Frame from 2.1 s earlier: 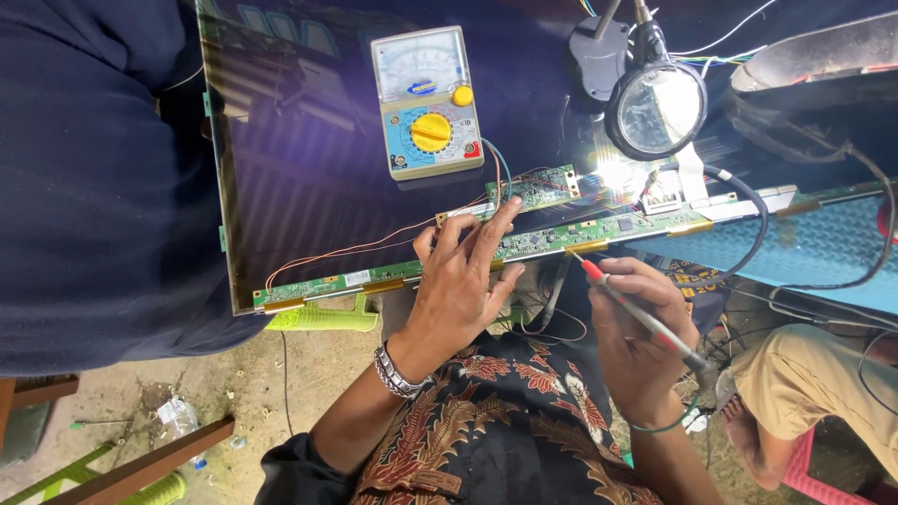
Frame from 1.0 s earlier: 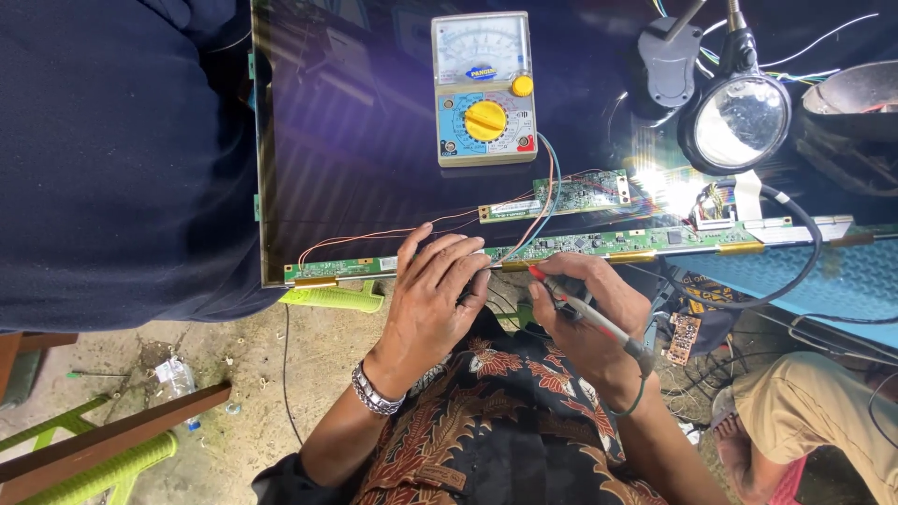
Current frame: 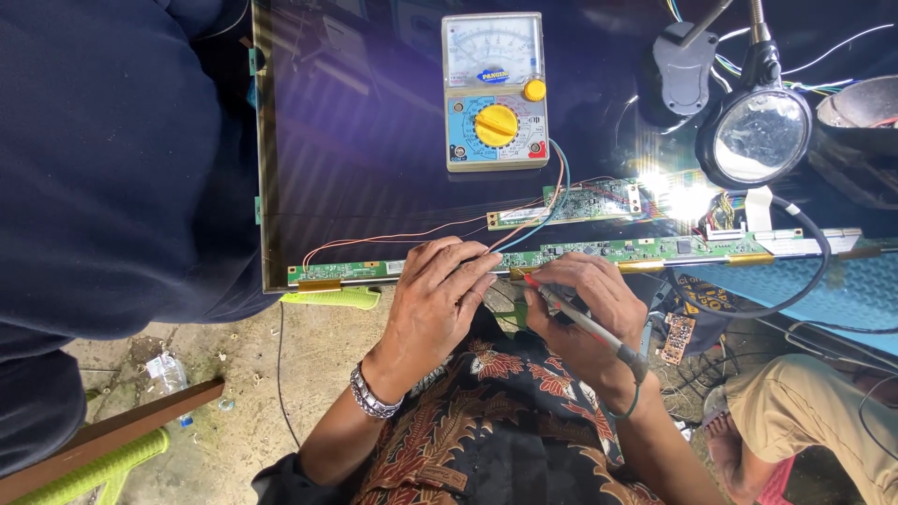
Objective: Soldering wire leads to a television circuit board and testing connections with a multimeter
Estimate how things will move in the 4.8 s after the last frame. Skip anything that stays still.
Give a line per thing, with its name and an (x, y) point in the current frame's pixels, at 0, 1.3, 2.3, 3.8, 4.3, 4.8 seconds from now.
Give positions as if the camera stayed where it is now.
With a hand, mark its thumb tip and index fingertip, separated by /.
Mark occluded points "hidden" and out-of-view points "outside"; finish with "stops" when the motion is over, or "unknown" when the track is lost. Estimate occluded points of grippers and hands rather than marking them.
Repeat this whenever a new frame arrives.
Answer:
red-tipped grey test probe: (582, 321) (584, 317) (608, 335) (595, 328) (609, 334) (607, 326)
right hand: (522, 283)/(534, 278) (523, 284)/(536, 278) (573, 318)/(589, 281) (566, 315)/(585, 287) (577, 318)/(602, 291) (579, 308)/(603, 287)

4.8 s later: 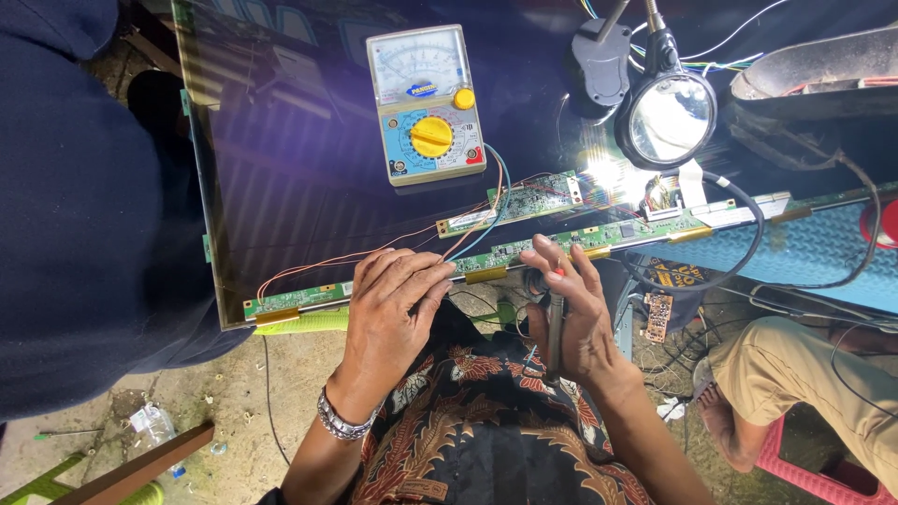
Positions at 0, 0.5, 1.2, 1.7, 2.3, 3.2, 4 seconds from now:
red-tipped grey test probe: (556, 317) (561, 321) (666, 346) (674, 348) stops
left hand: (448, 281)/(453, 267) (446, 281)/(453, 267) (558, 328)/(563, 252) (558, 324)/(568, 254) (561, 323)/(573, 257) (561, 318)/(573, 253) (566, 312)/(580, 244)
right hand: (529, 302)/(546, 280) (536, 306)/(554, 280) (660, 325)/(689, 308) (667, 320)/(698, 303) stops

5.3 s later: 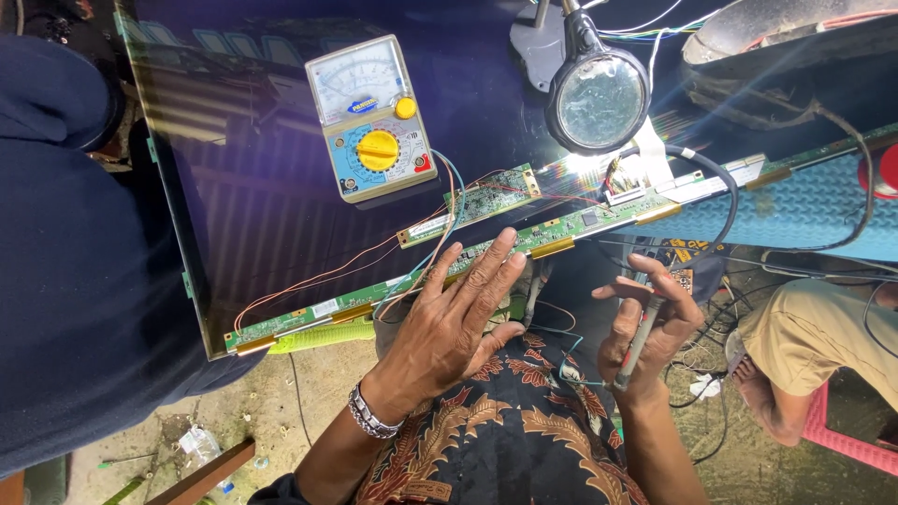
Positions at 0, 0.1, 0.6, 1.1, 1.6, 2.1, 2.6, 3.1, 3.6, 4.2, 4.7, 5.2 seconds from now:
red-tipped grey test probe: (643, 330) (643, 330) (644, 330) (642, 330) (618, 329) (564, 298) (556, 297) (554, 295) (557, 300) (560, 301) (390, 171) (398, 173)
left hand: (526, 324)/(526, 259) (526, 324)/(527, 259) (526, 321)/(526, 258) (524, 321)/(524, 258) (427, 291)/(407, 256) (414, 294)/(403, 268) (411, 293)/(404, 272) (409, 293)/(401, 272) stops
right hand: (634, 301)/(662, 279) (635, 301)/(664, 279) (636, 302)/(665, 280) (633, 301)/(662, 279) (589, 305)/(574, 267) (510, 271)/(512, 252) (504, 271)/(502, 259) (503, 271)/(504, 259) (503, 273)/(503, 264) (503, 266)/(498, 252) (354, 152)/(377, 146) (373, 152)/(363, 144)

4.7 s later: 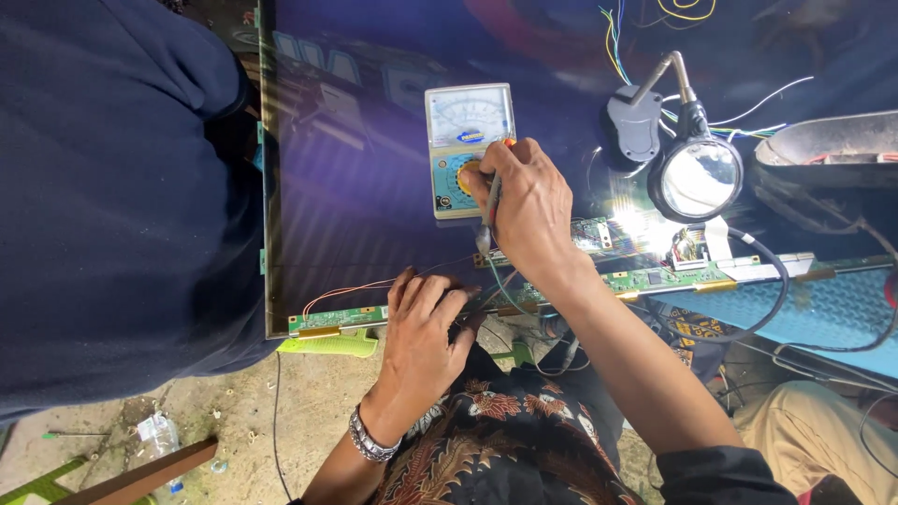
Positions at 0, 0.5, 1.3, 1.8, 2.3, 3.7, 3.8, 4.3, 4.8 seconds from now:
red-tipped grey test probe: (492, 196) (509, 199) (609, 339) (609, 339) (608, 341) (660, 351) (655, 343) (659, 334) (627, 284)
short green circuit board: (578, 236) (578, 236) (578, 236) (578, 236) (578, 236) (578, 236) (578, 236) (578, 236) (549, 233)
left hand: (479, 317)/(477, 295) (480, 315)/(478, 293) (484, 311)/(484, 289) (484, 311)/(484, 289) (485, 312)/(485, 288) (481, 311)/(480, 288) (482, 310)/(480, 289) (483, 311)/(482, 289) (490, 280)/(486, 250)
right hand: (465, 173)/(487, 172) (491, 176)/(487, 168) (580, 328)/(583, 288) (579, 332)/(585, 291) (579, 330)/(586, 289) (636, 322)/(619, 294) (625, 316)/(609, 291) (635, 298)/(623, 265) (611, 261)/(614, 236)

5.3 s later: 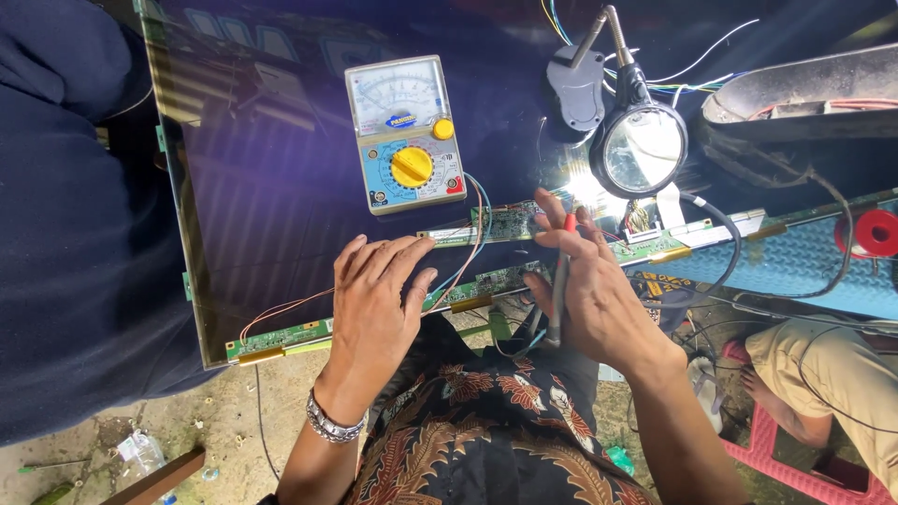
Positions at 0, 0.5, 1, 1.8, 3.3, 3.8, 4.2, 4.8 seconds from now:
red-tipped grey test probe: (561, 275) (549, 277) (546, 278) (600, 340) (571, 327) stops
left hand: (435, 271)/(434, 241) (436, 271)/(434, 242) (433, 269)/(432, 243) (440, 316)/(436, 279) stops
right hand: (530, 274)/(540, 242) (515, 279)/(526, 249) (512, 279)/(524, 250) (573, 311)/(567, 268) (515, 303)/(516, 290) stops

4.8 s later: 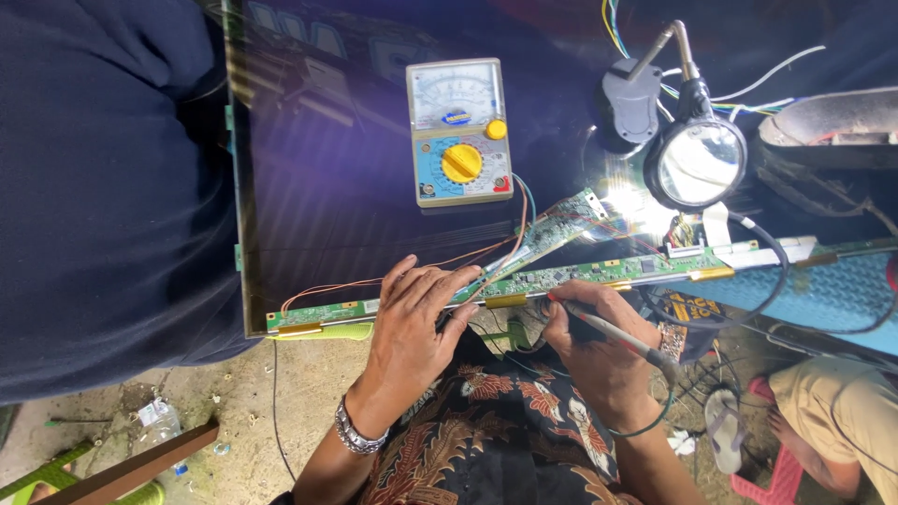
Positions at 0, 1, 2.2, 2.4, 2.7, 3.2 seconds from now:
red-tipped grey test probe: (606, 327) (626, 329) (618, 324) stops

